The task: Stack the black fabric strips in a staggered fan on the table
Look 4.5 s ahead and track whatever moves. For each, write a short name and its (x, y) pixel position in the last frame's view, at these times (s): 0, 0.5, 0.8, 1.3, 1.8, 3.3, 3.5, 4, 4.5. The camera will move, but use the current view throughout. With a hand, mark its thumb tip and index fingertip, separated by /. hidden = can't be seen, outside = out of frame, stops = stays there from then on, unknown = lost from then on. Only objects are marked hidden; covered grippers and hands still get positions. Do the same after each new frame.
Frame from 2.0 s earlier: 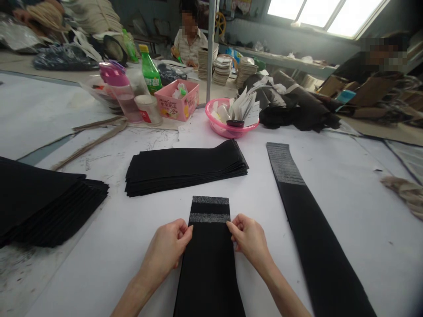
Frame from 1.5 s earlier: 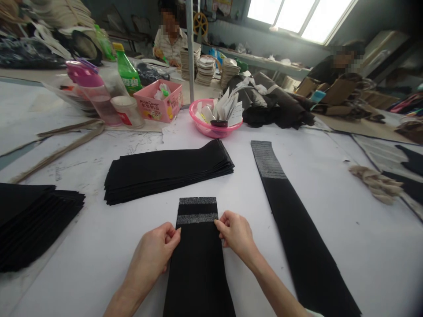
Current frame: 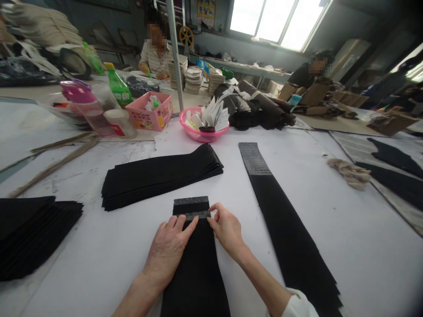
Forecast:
black fabric strip: (196, 269) (195, 273) (194, 275) (193, 279) (192, 276) (192, 275) (193, 277) stops
left hand: (181, 231)/(197, 216) (181, 230)/(198, 216) (179, 232)/(192, 217) (168, 231)/(181, 221) (176, 220)/(176, 218) (172, 227)/(181, 217) (172, 229)/(183, 216) (172, 229)/(186, 216) (181, 227)/(192, 216)
right hand: (212, 218)/(211, 213) (213, 223)/(208, 217) (203, 231)/(199, 216) (208, 218)/(205, 212) (188, 219)/(190, 213) (187, 220)/(183, 219) (187, 220)/(184, 220) (195, 219)/(192, 218) (199, 218)/(197, 218)

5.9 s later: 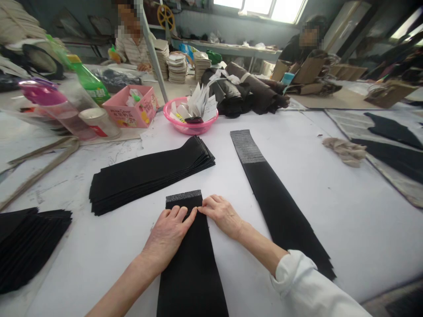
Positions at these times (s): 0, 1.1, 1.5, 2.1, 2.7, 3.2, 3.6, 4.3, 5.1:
black fabric strip: (190, 268) (190, 272) (189, 274) (188, 265) (188, 270) (189, 274) (189, 267) (191, 255) (181, 254)
left hand: (182, 221)/(195, 208) (183, 221)/(196, 208) (181, 222)/(190, 209) (163, 227)/(175, 213) (152, 231)/(167, 217) (176, 226)/(185, 212) (169, 228)/(179, 213) (161, 232)/(172, 218) unknown
right hand: (204, 212)/(199, 210) (207, 211)/(198, 209) (197, 217)/(190, 208) (200, 217)/(189, 207) (201, 217)/(188, 208) (199, 218)/(188, 209) (205, 216)/(197, 207) (204, 211)/(196, 210) (200, 188)/(211, 191)

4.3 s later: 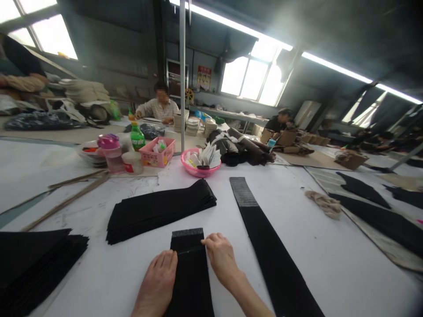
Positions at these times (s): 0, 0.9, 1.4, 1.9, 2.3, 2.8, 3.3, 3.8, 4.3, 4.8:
black fabric strip: (191, 292) (196, 270) (155, 226) (158, 207) (160, 208) (161, 205) hidden hidden hidden hidden
right hand: (207, 245)/(200, 244) (213, 218)/(219, 222) (216, 185)/(220, 191) (207, 186)/(209, 189) (209, 190)/(212, 190) (206, 192)/(211, 190) (208, 195)/(206, 191) (212, 198)/(207, 194) (218, 202)/(218, 195) (215, 203)/(212, 194)

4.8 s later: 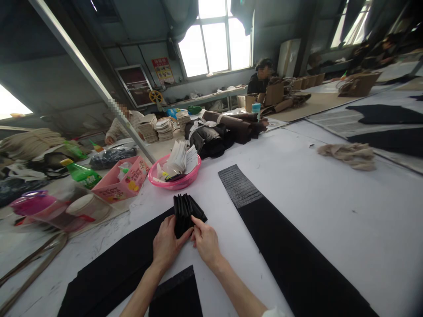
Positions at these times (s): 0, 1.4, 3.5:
stack of black fabric strips: (124, 264) (126, 264) (66, 292)
left hand: (190, 226)/(180, 218) (182, 221)/(178, 223) (179, 240)/(168, 221)
right hand: (196, 226)/(190, 215) (205, 222)/(204, 217) (165, 212)/(165, 214)

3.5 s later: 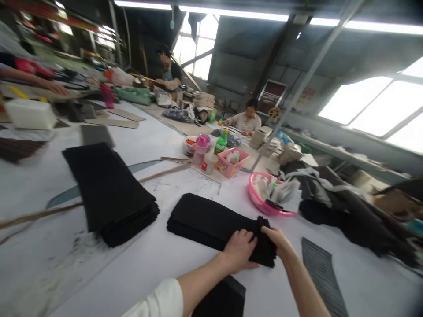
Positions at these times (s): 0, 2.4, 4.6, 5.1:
stack of black fabric strips: (217, 226) (113, 173) (112, 185) (107, 184)
left hand: (262, 268)/(259, 240) (64, 132)/(78, 137) unknown
right hand: (260, 230)/(261, 232) (118, 190)/(140, 190) (141, 182)/(154, 182) (161, 192)/(159, 199)

